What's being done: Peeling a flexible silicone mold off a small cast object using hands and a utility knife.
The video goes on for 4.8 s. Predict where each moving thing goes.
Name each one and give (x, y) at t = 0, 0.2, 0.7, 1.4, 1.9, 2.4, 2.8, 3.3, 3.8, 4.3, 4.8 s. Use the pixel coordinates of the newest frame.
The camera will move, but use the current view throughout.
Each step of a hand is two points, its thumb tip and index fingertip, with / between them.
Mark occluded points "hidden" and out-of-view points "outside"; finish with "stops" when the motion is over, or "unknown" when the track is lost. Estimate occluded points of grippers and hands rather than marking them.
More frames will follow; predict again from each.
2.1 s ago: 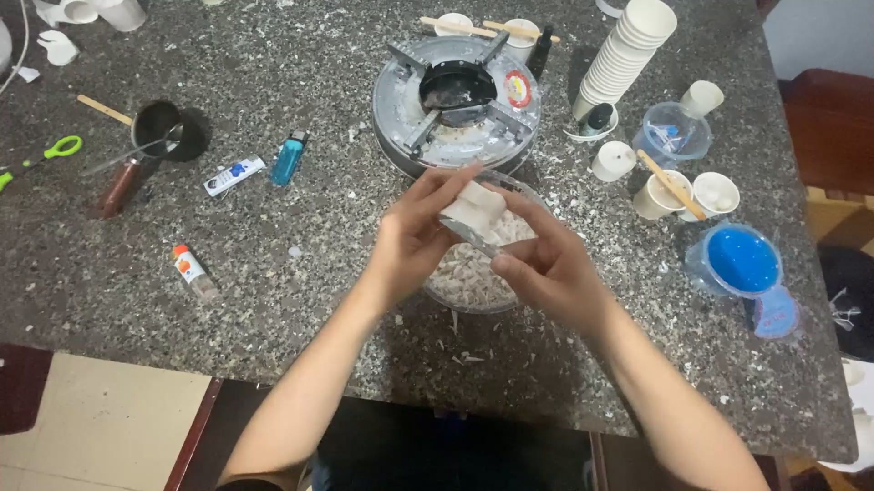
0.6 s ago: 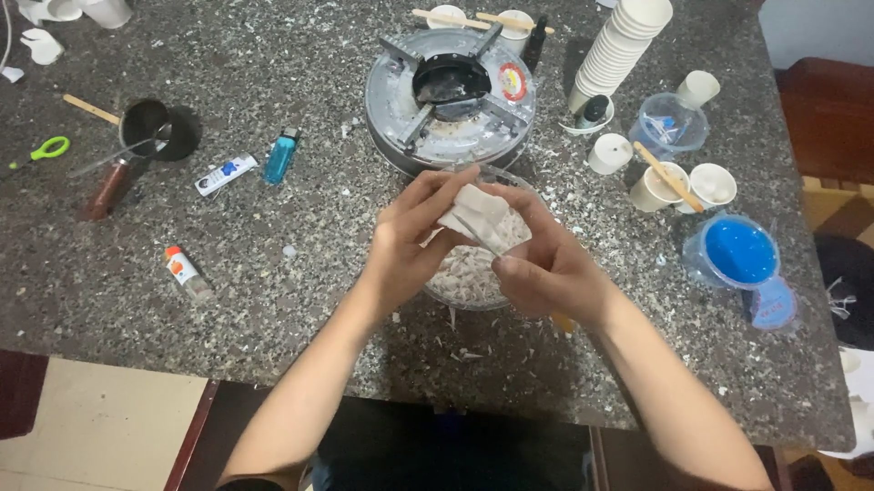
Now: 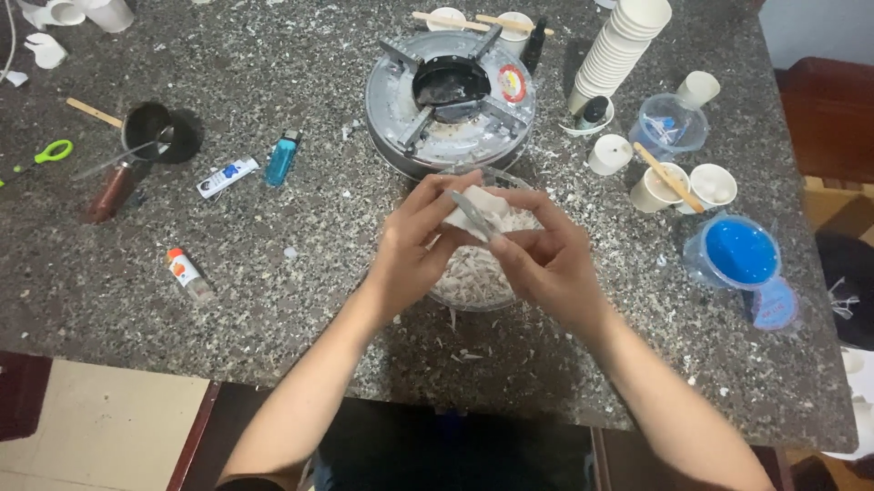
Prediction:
small white cast piece: (475, 211) (470, 206) (472, 209) (476, 214) (469, 207) (469, 208) (471, 214) (461, 199) (473, 209) stops
utility knife with orange handle: (489, 233) (502, 227) (494, 230) (495, 233) (488, 243) (492, 247) (489, 235) (519, 207) (491, 246) (492, 243) (504, 228)
left hand: (474, 228)/(478, 171) (480, 224)/(473, 165) (480, 226)/(474, 176) (488, 233)/(477, 186) (486, 227)/(482, 175) (478, 223)/(472, 181) (490, 228)/(482, 189) (477, 215)/(454, 168) (486, 227)/(474, 169) (484, 236)/(474, 173) (492, 231)/(482, 186)
right hand: (498, 243)/(489, 195) (507, 230)/(487, 177) (501, 243)/(479, 191) (502, 243)/(491, 201) (495, 256)/(478, 195) (497, 260)/(476, 191) (496, 246)/(482, 202) (530, 212)/(499, 173) (498, 251)/(482, 189) (499, 253)/(485, 203) (514, 227)/(506, 179)

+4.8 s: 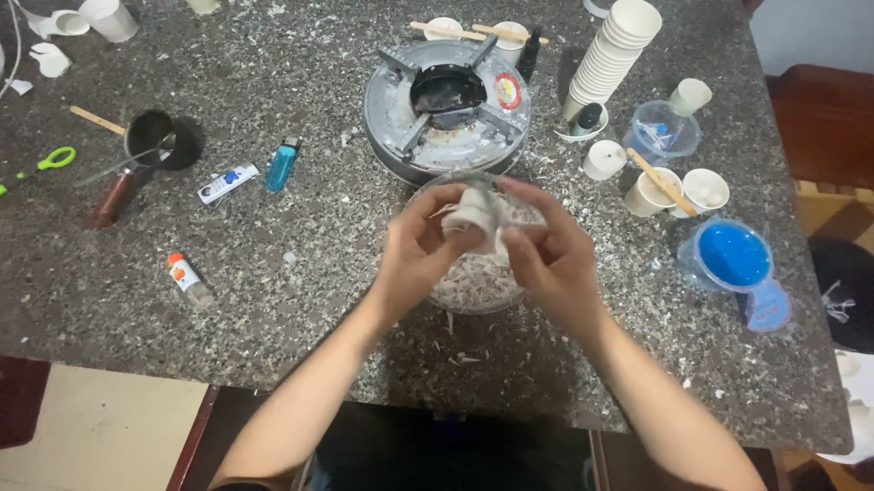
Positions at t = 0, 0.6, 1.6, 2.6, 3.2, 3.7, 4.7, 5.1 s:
small white cast piece: (471, 217) (469, 218) (467, 217) (463, 216) (460, 214) (466, 227) (455, 202) (467, 217)
utility knife with orange handle: (497, 232) (489, 241) (488, 231) (482, 240) (478, 250) (489, 254) (525, 214) (497, 232)
left hand: (486, 235)/(475, 191) (475, 235)/(468, 190) (476, 230)/(468, 181) (477, 231)/(468, 185) (477, 230)/(472, 186) (489, 255)/(482, 202) (470, 220)/(458, 179) (478, 240)/(469, 194)
right hand: (506, 231)/(498, 184) (497, 245)/(479, 206) (496, 240)/(484, 206) (491, 251)/(477, 208) (484, 260)/(472, 211) (496, 251)/(469, 207) (510, 224)/(498, 181) (507, 230)/(479, 186)

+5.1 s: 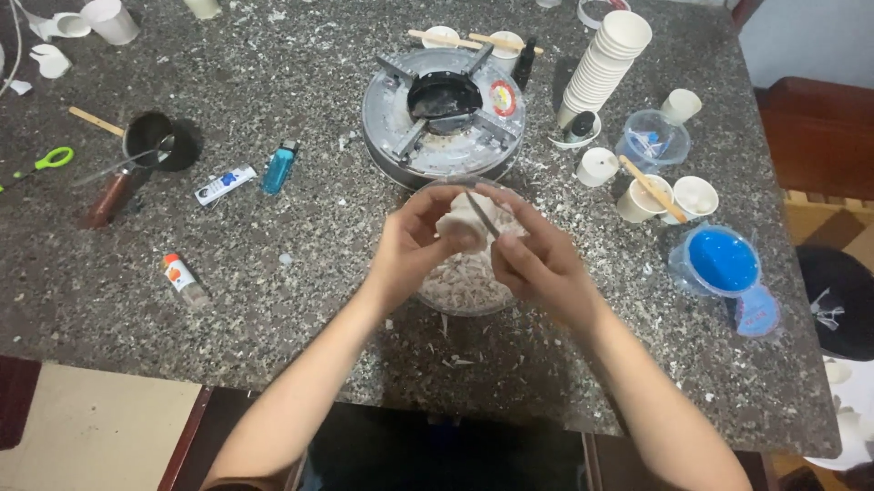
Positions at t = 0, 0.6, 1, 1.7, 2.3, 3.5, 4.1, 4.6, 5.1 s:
utility knife with orange handle: (494, 233) (484, 253) (490, 244) (484, 239) (524, 236) (484, 252) (483, 257) (490, 247) (490, 244)
right hand: (503, 232)/(477, 189) (493, 261)/(482, 208) (499, 250)/(484, 208) (490, 250)/(483, 211) (532, 211)/(498, 215) (493, 264)/(474, 202) (490, 268)/(474, 205) (498, 252)/(478, 206) (500, 252)/(483, 210)

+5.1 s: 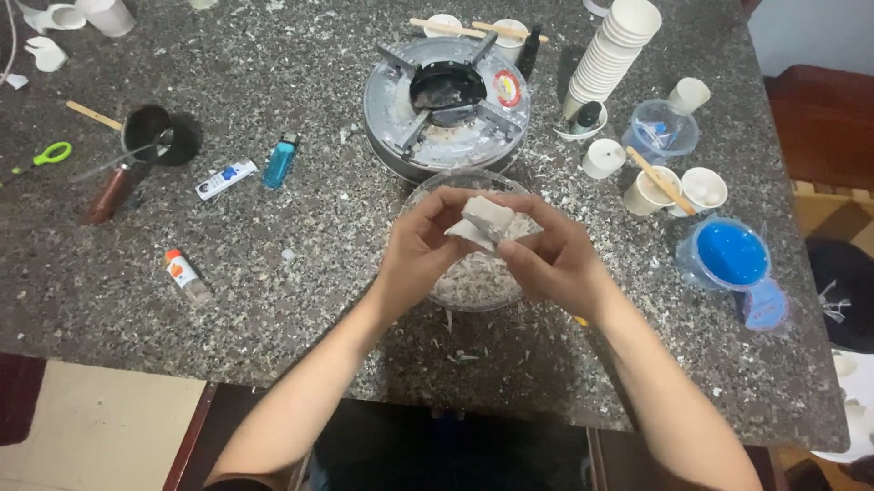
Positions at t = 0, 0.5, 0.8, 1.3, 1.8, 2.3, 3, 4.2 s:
utility knife with orange handle: (494, 239) (495, 238) (493, 260) (499, 245) stops
left hand: (490, 242)/(486, 198) (487, 237)/(489, 186) (485, 240)/(480, 181) (500, 253)/(494, 192) (496, 256)/(485, 198) (488, 255)/(482, 203) (479, 238)/(480, 190) (474, 231)/(481, 177)
right hand: (505, 247)/(487, 204) (506, 244)/(482, 208) (504, 272)/(477, 207) (503, 256)/(473, 211) (503, 256)/(477, 224) (501, 252)/(478, 225) (505, 250)/(482, 214) (505, 251)/(483, 212)

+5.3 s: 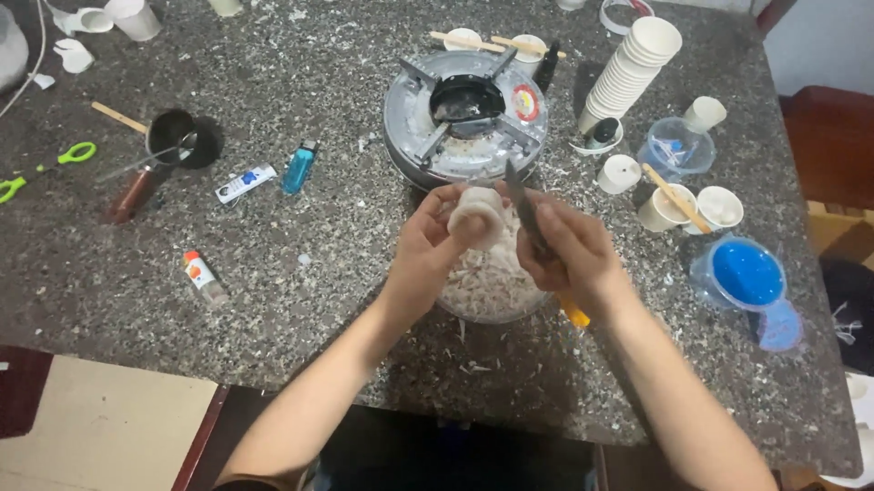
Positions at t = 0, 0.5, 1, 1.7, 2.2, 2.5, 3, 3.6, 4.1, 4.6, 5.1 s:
small white cast piece: (477, 215) (494, 228) (495, 234) (496, 234) (501, 234) (497, 230) (491, 227) (501, 235) (489, 220) (499, 231) (498, 236)
utility knife with orange handle: (537, 235) (512, 253) (513, 252) (512, 262) (512, 250) (504, 269) (516, 265) (505, 255) (501, 239) (516, 255) (515, 261)
left hand: (483, 223)/(475, 189) (502, 248)/(493, 193) (501, 251)/(493, 204) (503, 254)/(496, 211) (509, 257)/(500, 210) (505, 241)/(498, 191) (497, 244)/(492, 201) (504, 250)/(509, 203) (491, 237)/(486, 201) (502, 246)/(493, 205) (506, 249)/(502, 210)
right hand: (546, 202)/(503, 193) (522, 261)/(507, 215) (524, 260)/(511, 222) (516, 262)/(504, 218) (521, 257)/(511, 221) (512, 277)/(501, 211) (519, 271)/(503, 202) (511, 261)/(513, 223) (504, 246)/(506, 206) (527, 263)/(504, 218) (523, 268)/(509, 219)

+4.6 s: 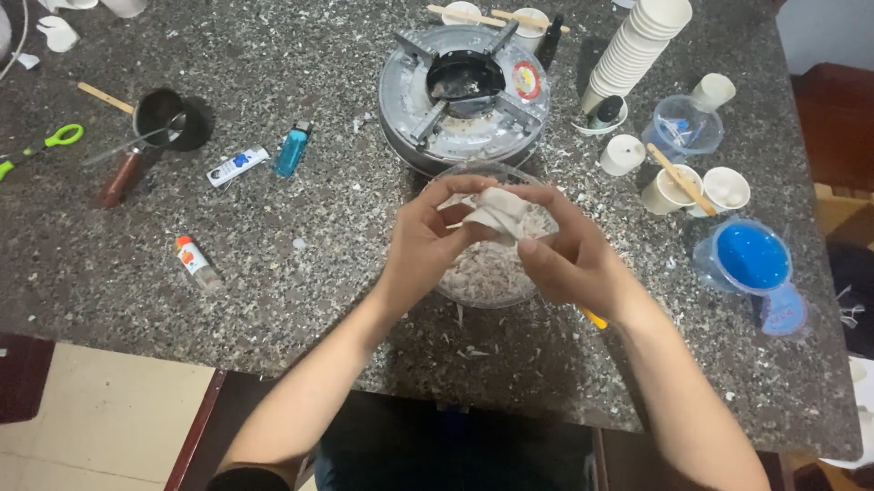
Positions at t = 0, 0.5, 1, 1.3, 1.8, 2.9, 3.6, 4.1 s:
utility knife with orange handle: (515, 237) (514, 243) (513, 240) (511, 240) (509, 240) (509, 253) (513, 261) (513, 254)
left hand: (500, 228)/(491, 185) (505, 231)/(500, 191) (502, 236)/(495, 191) (507, 236)/(501, 195) (507, 240)/(498, 197) (505, 240)/(503, 199) (501, 231)/(501, 192) (504, 238)/(496, 193)
right hand: (526, 245)/(503, 199) (522, 250)/(507, 200) (517, 247)/(508, 201) (520, 250)/(512, 205) (517, 250)/(508, 203) (521, 260)/(516, 211) (522, 273)/(504, 208) (521, 265)/(509, 203)

